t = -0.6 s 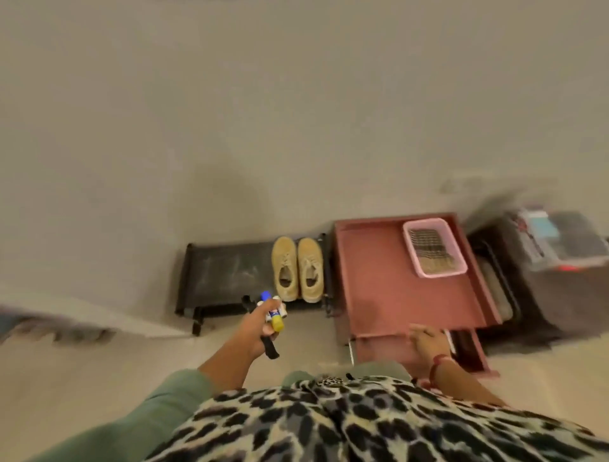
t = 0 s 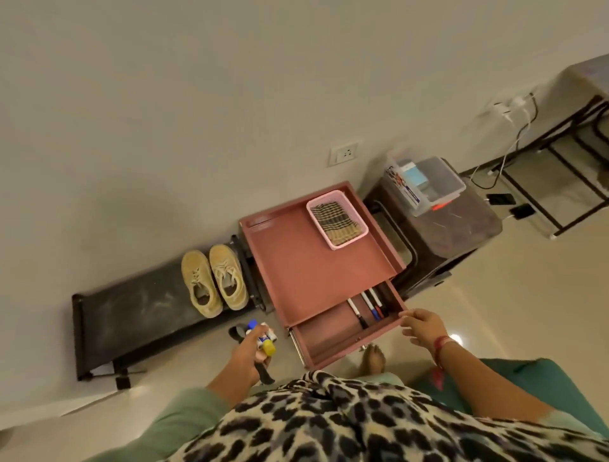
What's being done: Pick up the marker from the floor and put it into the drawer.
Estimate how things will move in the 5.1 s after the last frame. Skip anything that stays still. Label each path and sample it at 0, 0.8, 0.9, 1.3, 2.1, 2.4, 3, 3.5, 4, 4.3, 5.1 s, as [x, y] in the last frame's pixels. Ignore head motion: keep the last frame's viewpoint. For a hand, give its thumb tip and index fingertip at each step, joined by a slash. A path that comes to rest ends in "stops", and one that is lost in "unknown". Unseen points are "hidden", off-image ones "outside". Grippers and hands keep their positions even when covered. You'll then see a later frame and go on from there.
blue and yellow glue stick: [262, 338] [340, 318] [339, 321] [342, 325] [335, 331] [337, 330] [341, 322] [351, 313] stops
black strap band: [255, 360] [338, 338] [337, 342] [333, 336] [324, 338] [327, 337] [328, 328] [325, 336] [326, 330] [331, 331] [334, 336]
small white battery: [271, 333] [344, 312] [343, 316] [345, 320] [351, 309] [359, 305] [354, 308] stops
small white battery: hidden hidden [331, 327] [335, 329] [334, 333] [334, 335] [335, 324] [332, 328] [338, 320] [359, 308] [357, 308]
left hand: [266, 327]/[268, 338] [340, 312]/[340, 320] [340, 317]/[339, 324] [344, 321]/[342, 327] [332, 323]/[331, 331] [337, 321]/[333, 332] [340, 310]/[335, 323] [330, 320]/[334, 321] [339, 315]/[336, 319] [339, 316]/[340, 322] [342, 325]/[344, 326]
right hand: [406, 319]/[399, 317] [388, 282]/[388, 282] [377, 294]/[375, 294] [350, 323]/[348, 322] [351, 311]/[356, 313] [357, 310]/[361, 311] [342, 325]/[341, 320] [350, 320]/[355, 314] [342, 327]/[340, 324] [360, 311]/[364, 311] [342, 336]/[336, 325]

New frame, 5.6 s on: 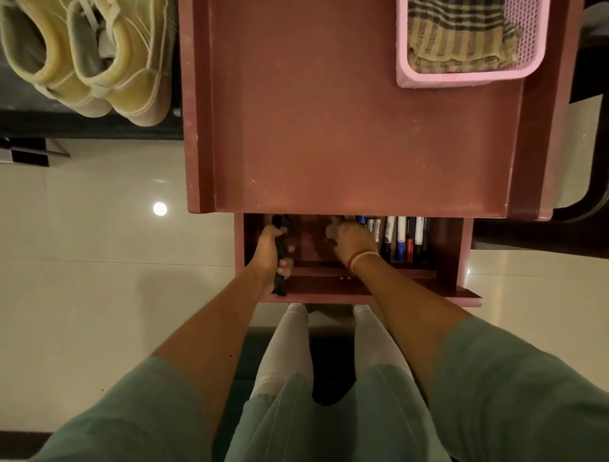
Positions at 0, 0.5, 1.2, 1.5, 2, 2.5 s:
red-brown wooden drawer: [352, 259] [352, 259] [352, 259] [352, 259] [356, 259] [356, 223]
black strap band: [280, 253] [313, 246] [348, 231] [353, 238] [353, 238] hidden
left hand: [280, 233]/[289, 240] [313, 218]/[319, 223] [288, 225]/[286, 232] [283, 264]/[288, 265] [239, 276]/[270, 264] [239, 219]/[268, 219]
right hand: [333, 239]/[331, 227] [306, 267]/[310, 258] [346, 242]/[354, 239] [377, 264]/[379, 262] [454, 286]/[412, 284] [475, 231]/[417, 217]

